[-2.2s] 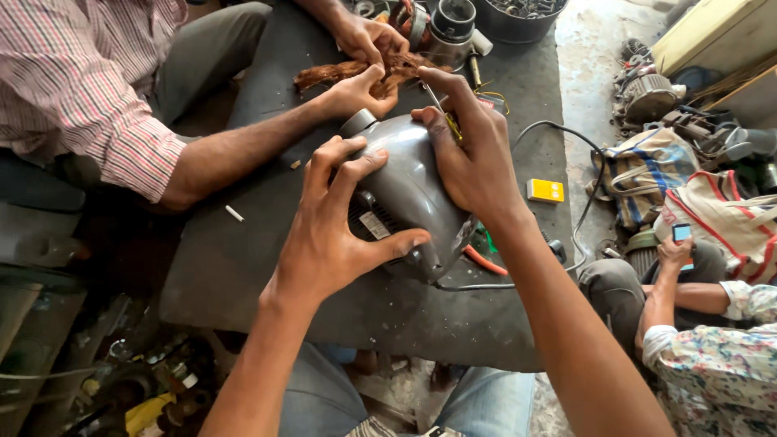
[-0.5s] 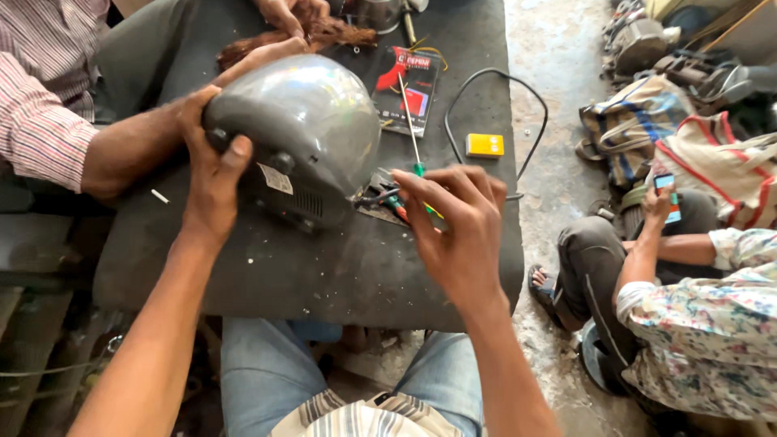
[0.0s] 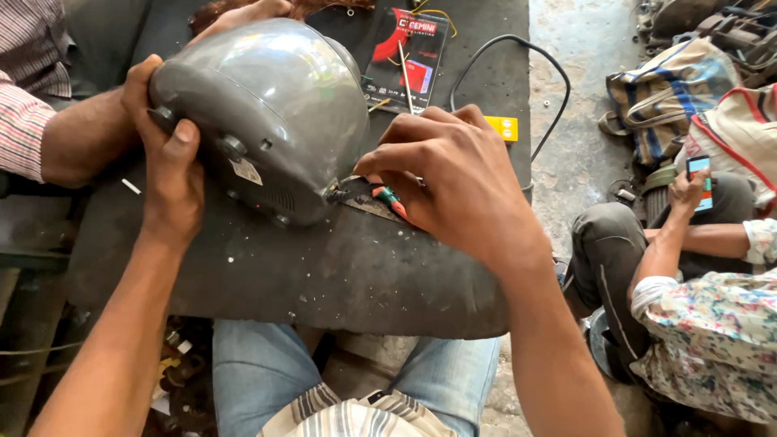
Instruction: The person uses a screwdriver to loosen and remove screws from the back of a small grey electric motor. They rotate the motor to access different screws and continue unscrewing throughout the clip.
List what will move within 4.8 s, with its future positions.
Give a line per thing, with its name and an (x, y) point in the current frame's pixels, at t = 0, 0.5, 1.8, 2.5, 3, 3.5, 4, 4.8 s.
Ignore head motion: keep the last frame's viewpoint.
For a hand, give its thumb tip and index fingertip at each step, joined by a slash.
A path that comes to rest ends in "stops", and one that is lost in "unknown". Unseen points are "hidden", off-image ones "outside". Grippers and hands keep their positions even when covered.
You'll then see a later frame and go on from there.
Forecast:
grey electric motor housing with cord: (265, 119) (268, 119) (261, 133) (271, 133) (282, 144) (336, 139) (349, 120) (351, 119)
yellow-handled screwdriver: (364, 177) (351, 184) (361, 198) (384, 208) (404, 230) (452, 238) (465, 242) (431, 236)
left hand: (188, 131)/(154, 65) (199, 136)/(164, 68) (204, 138)/(155, 72) (264, 190)/(230, 93) (304, 201)/(291, 80) (386, 228)/(368, 83) (416, 230)/(393, 105) (419, 212)/(392, 110)
right hand: (382, 185)/(364, 174) (376, 195)/(357, 187) (368, 214)/(354, 193) (355, 193)/(362, 173) (375, 228)/(396, 194) (438, 225)/(431, 196) (448, 231)/(451, 197) (421, 225)/(442, 161)

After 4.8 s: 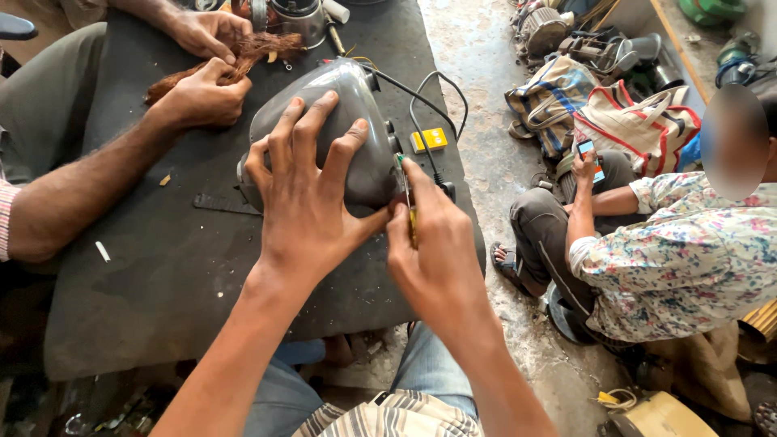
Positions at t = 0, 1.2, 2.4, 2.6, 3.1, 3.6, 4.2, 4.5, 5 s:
grey electric motor housing with cord: (330, 137) (324, 103) (318, 85) (316, 85) (315, 84) (321, 100) (324, 101) (329, 106) (335, 102)
yellow-handled screwdriver: (410, 212) (419, 223) (407, 171) (405, 169) (394, 143) (394, 151) (372, 162) (405, 163) (397, 197)
left hand: (395, 203)/(362, 125) (330, 131)/(306, 28) (372, 159)/(366, 119) (369, 161)/(365, 118) (368, 156)/(358, 128) (356, 169)/(350, 139) (354, 179)/(348, 149) (356, 190)/(357, 153) (354, 179)/(348, 145)
right hand: (402, 205)/(407, 155) (406, 212)/(405, 195) (394, 168)/(389, 149) (394, 170)/(385, 155) (402, 148)/(394, 143) (391, 156)/(388, 152) (383, 167)/(385, 160) (400, 168)/(395, 160) (385, 192)/(383, 173)

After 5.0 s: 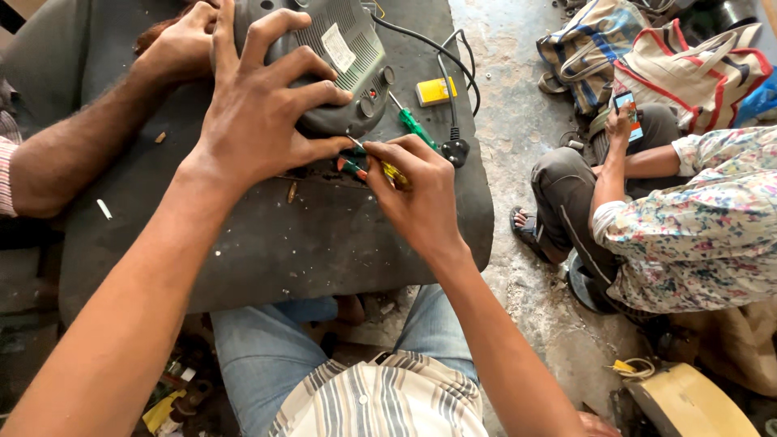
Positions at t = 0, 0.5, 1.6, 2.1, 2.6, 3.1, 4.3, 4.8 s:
grey electric motor housing with cord: (313, 58) (312, 55) (311, 47) stops
yellow-handled screwdriver: (384, 166) (382, 163) (379, 159) (364, 122) (380, 110) (383, 109) stops
right hand: (371, 161)/(368, 139) (366, 161)/(363, 139) (366, 153)/(361, 134) (377, 133)/(365, 122) (392, 116)/(373, 96) (379, 123)/(392, 103) (399, 122)/(383, 101) (384, 125)/(391, 104)

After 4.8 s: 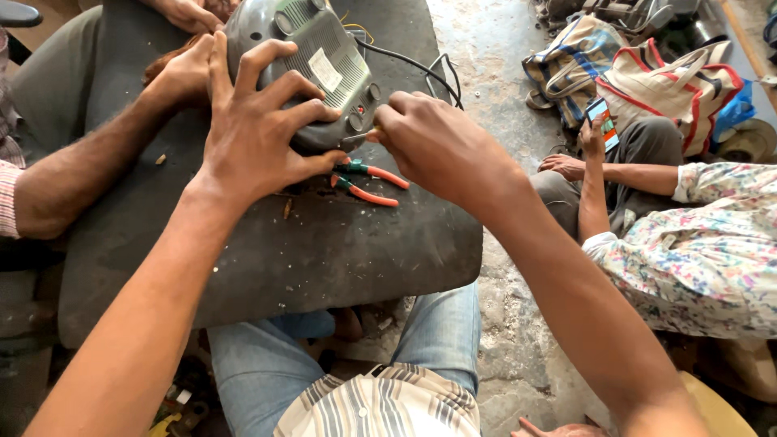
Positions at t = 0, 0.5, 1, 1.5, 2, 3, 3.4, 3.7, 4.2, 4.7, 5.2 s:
grey electric motor housing with cord: (301, 70) (301, 71) (297, 73) (297, 74) (294, 82) (294, 78) (299, 85) (302, 101) (256, 140) (251, 135) (259, 133)
yellow-handled screwdriver: (374, 132) (385, 152) (369, 157) (364, 176) (363, 147) (384, 157) (373, 191) (422, 196) (397, 161) (373, 160) (380, 171)
left hand: (337, 158)/(323, 125) (338, 157)/(322, 124) (331, 158)/(318, 124) (328, 154)/(319, 126) (332, 156)/(323, 132) (339, 162)/(322, 130) (336, 175)/(332, 141) (316, 194)/(299, 167) (272, 221)/(251, 211) (300, 106)/(252, 28) (304, 115)/(263, 39)
right hand: (373, 143)/(379, 123) (387, 166)/(383, 145) (377, 166)/(376, 154) (356, 181)/(339, 158) (369, 153)/(352, 147) (363, 159)/(346, 148) (359, 171)/(361, 157) (405, 176)/(409, 162) (370, 149)/(369, 136) (364, 165)/(357, 149) (362, 157)/(356, 147)

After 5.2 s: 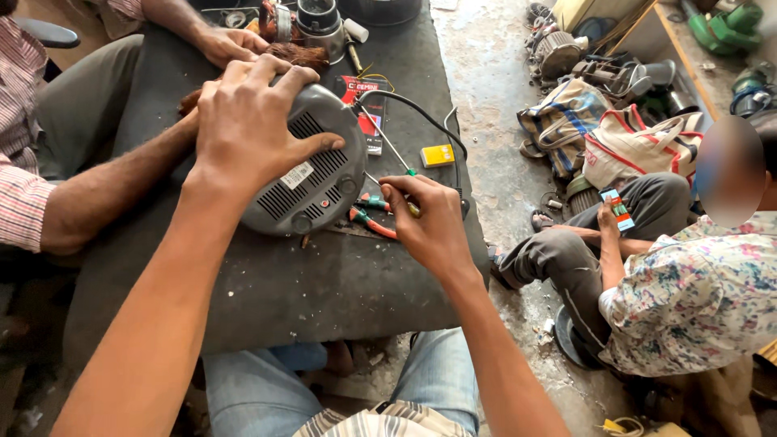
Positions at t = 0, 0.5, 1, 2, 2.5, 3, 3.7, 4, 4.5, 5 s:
yellow-handled screwdriver: (404, 203) (389, 192) (391, 192) (406, 206) (398, 205) (388, 206) (387, 215) (390, 211) (386, 212) (393, 204)
right hand: (388, 189)/(383, 179) (378, 184)/(377, 177) (388, 192)/(380, 179) (389, 194)/(387, 182) (384, 192)/(382, 177) (378, 196)/(375, 182) (377, 207)/(376, 188) (376, 202)/(377, 182) (376, 198)/(376, 181) (382, 200)/(375, 184)

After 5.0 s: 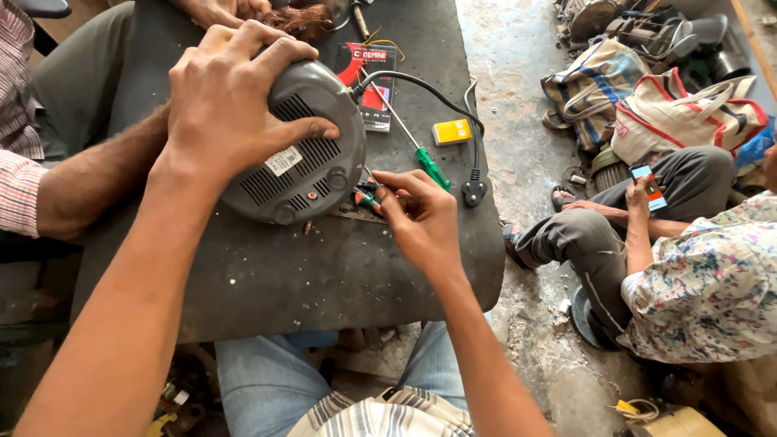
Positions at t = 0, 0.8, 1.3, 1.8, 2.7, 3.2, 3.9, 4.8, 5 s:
grey electric motor housing with cord: (291, 141) (289, 146) (277, 148) (260, 176) (244, 174) (240, 178) (297, 195) (315, 200) (313, 183)
yellow-handled screwdriver: (393, 194) (369, 194) (376, 189) (361, 187) (305, 149) (374, 99) (397, 153) (390, 140) (394, 137)
left hand: (334, 135)/(304, 57) (331, 138)/(303, 55) (322, 142)/(299, 54) (297, 171)/(273, 97) (283, 167)/(256, 115) (282, 175)/(221, 136) (331, 240)/(301, 218) (212, 163)/(261, 163) (219, 161)/(247, 148)
right hand: (381, 190)/(373, 172) (368, 201)/(365, 173) (377, 191)/(367, 181) (339, 180)/(330, 151) (298, 150)/(273, 138) (355, 148)/(340, 137) (379, 147)/(387, 149) (373, 126)/(363, 132) (369, 113)/(359, 125)

